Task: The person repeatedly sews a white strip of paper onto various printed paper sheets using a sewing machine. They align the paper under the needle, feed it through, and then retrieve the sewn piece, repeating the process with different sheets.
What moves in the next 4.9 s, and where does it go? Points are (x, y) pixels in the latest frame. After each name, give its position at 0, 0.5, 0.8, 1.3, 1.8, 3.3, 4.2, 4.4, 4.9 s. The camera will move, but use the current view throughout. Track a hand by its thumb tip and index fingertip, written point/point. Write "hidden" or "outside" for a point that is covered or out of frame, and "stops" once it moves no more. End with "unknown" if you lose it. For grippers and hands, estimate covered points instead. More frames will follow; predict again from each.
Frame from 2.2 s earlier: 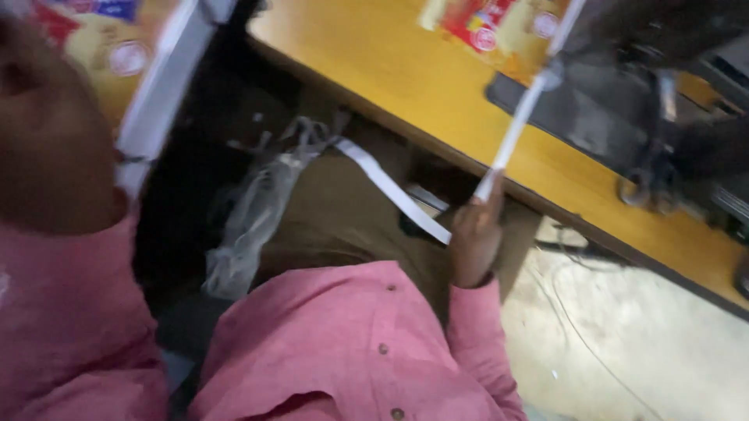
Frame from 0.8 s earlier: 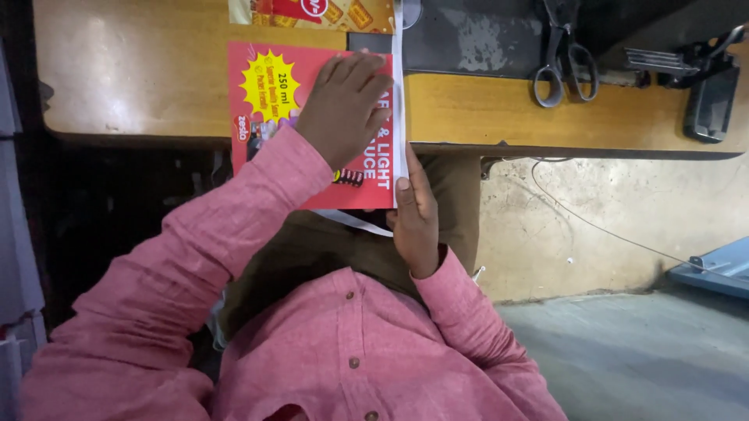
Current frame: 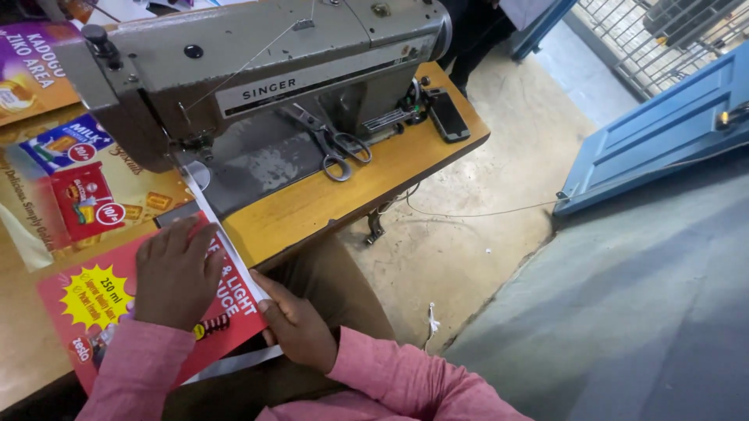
long white strip: (234, 257) (234, 254) (236, 256) (234, 252) (231, 254) (216, 240) (225, 250) (232, 253) (233, 252)
red soy sauce printed sheet: (152, 310) (152, 310) (154, 310) (154, 311) (152, 308) (133, 266) (124, 267) stops
left hand: (219, 253)/(212, 229) (224, 256)/(221, 222) (222, 255)/(220, 227) (238, 264)/(223, 237) (241, 265)/(224, 247) (216, 231)/(201, 211) (234, 256)/(217, 232) (236, 263)/(221, 238) (241, 271)/(225, 241)
right hand: (262, 304)/(251, 273) (264, 306)/(253, 275) (261, 314)/(252, 278) (259, 315)/(252, 280) (262, 316)/(246, 285) (230, 273)/(225, 250) (263, 303)/(239, 268) (265, 311)/(248, 274) (265, 307)/(246, 273)

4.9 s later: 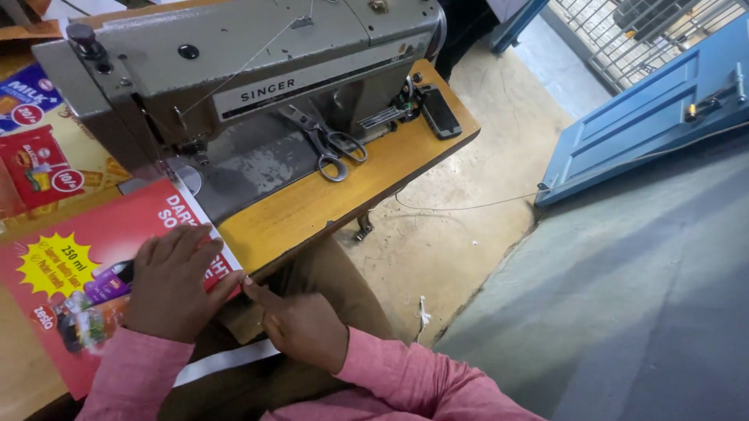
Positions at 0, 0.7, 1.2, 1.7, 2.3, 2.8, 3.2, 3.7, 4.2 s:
long white strip: (231, 260) (231, 258) (233, 260) (232, 260) (226, 262) (213, 235) (196, 217) (178, 193) (198, 224)
red soy sauce printed sheet: (117, 281) (120, 281) (123, 282) (122, 282) (119, 276) (102, 233) (80, 210) (65, 197) (71, 205)
left hand: (239, 278)/(220, 247) (243, 275)/(216, 236) (244, 276)/(220, 241) (241, 276)/(222, 246) (247, 272)/(218, 248) (221, 255)/(218, 244) (191, 235)/(195, 230) (174, 211)/(173, 206) (188, 223)/(192, 212)
right hand: (267, 314)/(246, 281) (269, 313)/(247, 280) (269, 313)/(248, 281) (268, 311)/(247, 281) (264, 315)/(240, 286) (241, 274)/(224, 257) (226, 247)/(205, 227) (206, 224)/(191, 206) (220, 244)/(202, 223)

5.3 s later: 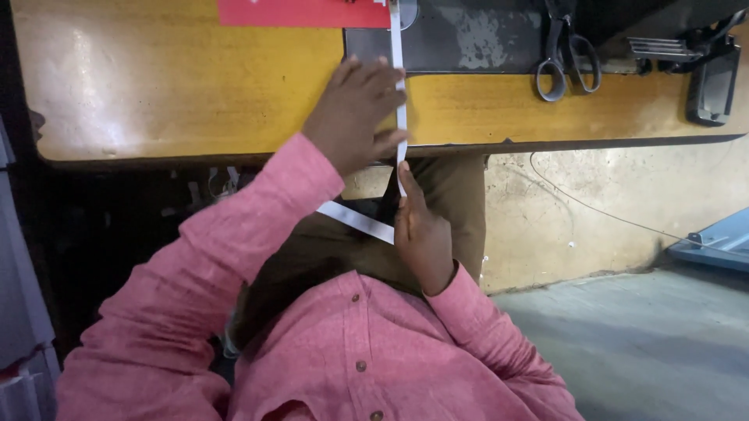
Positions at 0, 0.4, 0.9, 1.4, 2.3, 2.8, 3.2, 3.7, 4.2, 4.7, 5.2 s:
long white strip: (401, 117) (401, 120) (399, 95) (399, 79) (397, 51) (399, 41) (403, 58) (405, 48) (404, 41) (406, 38) (399, 37)
red soy sauce printed sheet: (304, 11) outside hidden hidden hidden hidden hidden hidden hidden outside outside
metal scissors: (562, 47) (562, 47) (562, 47) (562, 47) (562, 47) (562, 47) (560, 41) (549, 43) (520, 54) (498, 38) (507, 33)
left hand: (409, 133)/(406, 97) (406, 139)/(400, 118) (400, 127)/(398, 114) (395, 84)/(399, 75) (387, 46)/(394, 36) outside outside outside outside outside outside
right hand: (404, 204)/(405, 168) (402, 198)/(404, 162) (407, 182)/(406, 146) (410, 129)/(401, 97) (409, 72)/(398, 44) (404, 60)/(396, 26) (540, 66)/(562, 36) (529, 58)/(524, 68) (506, 88)/(509, 64) (482, 35)/(474, 25) (517, 35)/(512, 23)

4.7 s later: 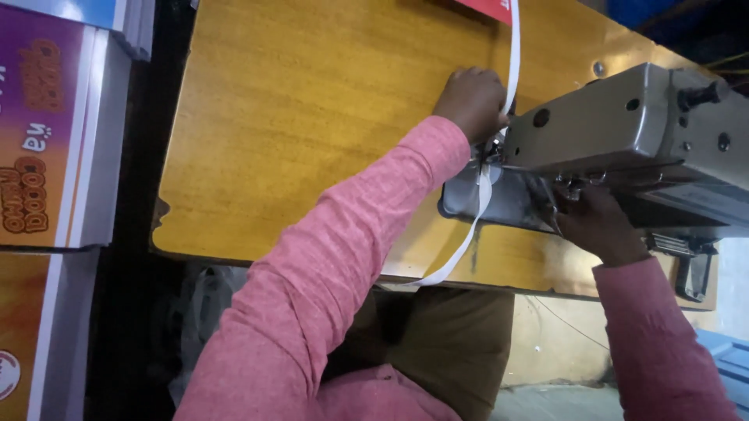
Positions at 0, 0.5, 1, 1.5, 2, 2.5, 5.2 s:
long white strip: (485, 189) (482, 190) (476, 208) (493, 266) (489, 241) (484, 235) (496, 248)
metal scissors: (550, 201) (554, 197) (586, 215) stops
left hand: (510, 120)/(492, 120) (517, 101)/(504, 93) (497, 167)/(475, 163) (490, 417)/(474, 415) (497, 250)/(495, 212) (485, 248)/(487, 213) unknown
right hand: (544, 201)/(536, 189) (566, 204)/(563, 194) (592, 256)/(600, 240) (496, 296)/(488, 258) (476, 300)/(491, 266) (472, 298)/(484, 269) (470, 321)/(487, 290)

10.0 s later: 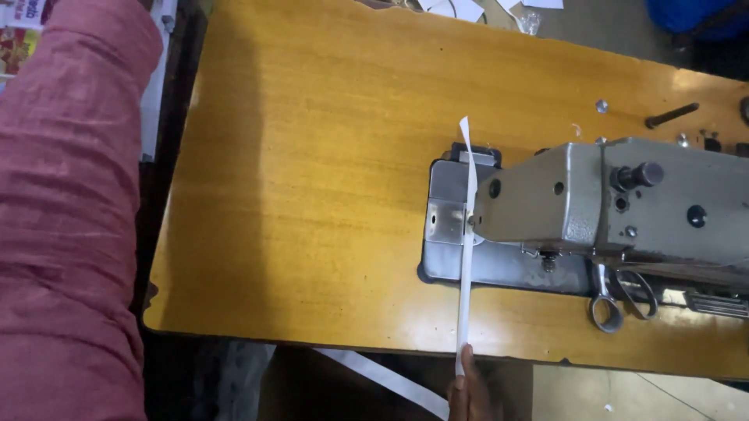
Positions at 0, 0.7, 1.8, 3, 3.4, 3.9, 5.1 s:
long white strip: (465, 298) (466, 309) (474, 343) (471, 319) (474, 287) (474, 260) (469, 316)
red and white sachet printed sheet: hidden (331, 203) (411, 345) (413, 275) (414, 248) (408, 218) (406, 205)
right hand: (459, 384)/(465, 350) (460, 390)/(463, 355) (469, 413)/(476, 369) (467, 376)/(472, 345) (469, 344)/(467, 311) (474, 305)/(470, 272) (455, 401)/(463, 372)

